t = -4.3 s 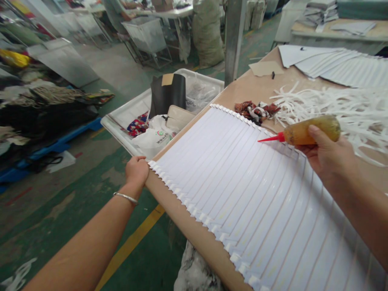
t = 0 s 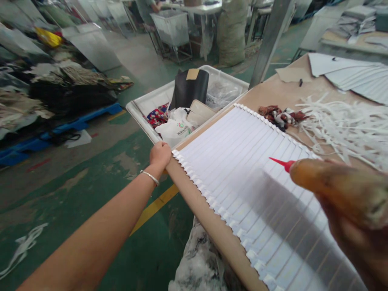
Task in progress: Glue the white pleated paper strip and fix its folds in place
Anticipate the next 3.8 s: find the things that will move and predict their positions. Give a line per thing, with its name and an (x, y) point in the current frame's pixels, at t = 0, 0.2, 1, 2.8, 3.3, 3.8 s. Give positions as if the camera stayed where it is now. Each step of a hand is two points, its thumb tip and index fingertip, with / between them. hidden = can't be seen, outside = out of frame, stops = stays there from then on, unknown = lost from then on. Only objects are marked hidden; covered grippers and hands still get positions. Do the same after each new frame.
amber glue bottle with red nozzle: hidden (359, 139) (323, 134) (346, 137) (321, 124) (315, 132)
left hand: (171, 142)/(169, 147) (170, 142)/(169, 146) (169, 142)/(167, 147) (170, 142)/(169, 146) (165, 147)/(169, 147) (168, 144)/(168, 146)

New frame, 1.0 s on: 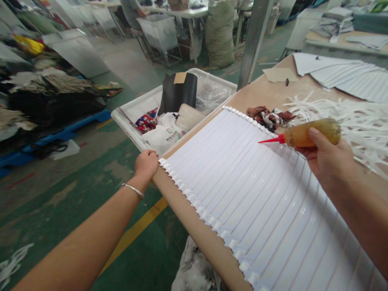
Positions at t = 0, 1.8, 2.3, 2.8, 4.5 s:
amber glue bottle with red nozzle: (310, 134) (331, 137) (308, 124) (302, 132) hidden
right hand: (306, 131)/(314, 126) (324, 140)/(365, 130) (308, 120)/(313, 117) (297, 129)/(306, 125) unknown

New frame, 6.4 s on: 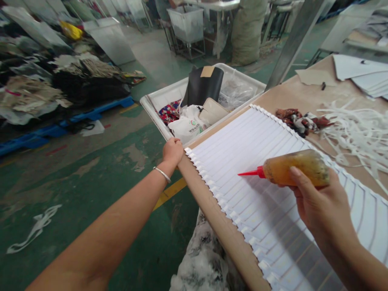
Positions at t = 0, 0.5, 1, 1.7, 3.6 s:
amber glue bottle with red nozzle: hidden hidden (347, 127) (328, 128) (349, 129)

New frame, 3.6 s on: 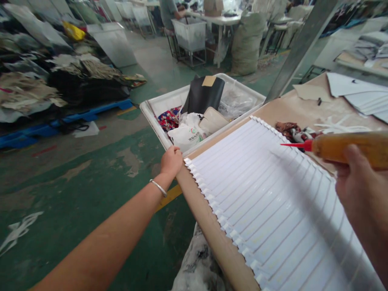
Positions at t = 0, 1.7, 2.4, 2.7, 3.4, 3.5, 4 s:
amber glue bottle with red nozzle: (350, 149) (282, 168) (280, 202) (343, 141) (319, 134) (316, 135) (299, 147)
right hand: (342, 149)/(378, 149) (279, 166)/(287, 161) (263, 209)/(295, 187) (339, 135)/(365, 134) (317, 128)/(326, 129) (314, 129)/(323, 130) (296, 142)/(303, 140)

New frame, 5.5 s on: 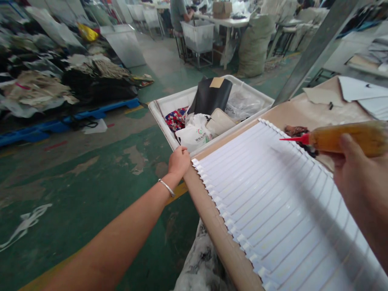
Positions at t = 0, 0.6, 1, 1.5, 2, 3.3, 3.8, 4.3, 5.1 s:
amber glue bottle with red nozzle: (348, 139) (325, 135) (314, 139) (291, 154) hidden (319, 132) (302, 140) (272, 155) (325, 139)
right hand: (339, 137)/(366, 135) (323, 129)/(334, 129) (309, 134)/(319, 133) (287, 150)/(296, 148) unknown

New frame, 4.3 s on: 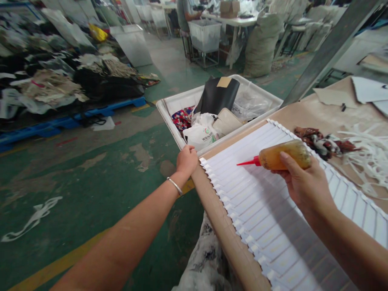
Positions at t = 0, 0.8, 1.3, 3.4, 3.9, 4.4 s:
amber glue bottle with red nozzle: (283, 156) (341, 141) (332, 128) (331, 137) (325, 124) hidden
right hand: (281, 151)/(287, 150) (312, 151)/(370, 136) (331, 124)/(340, 123) (303, 151)/(354, 133) (324, 121)/(335, 120) unknown

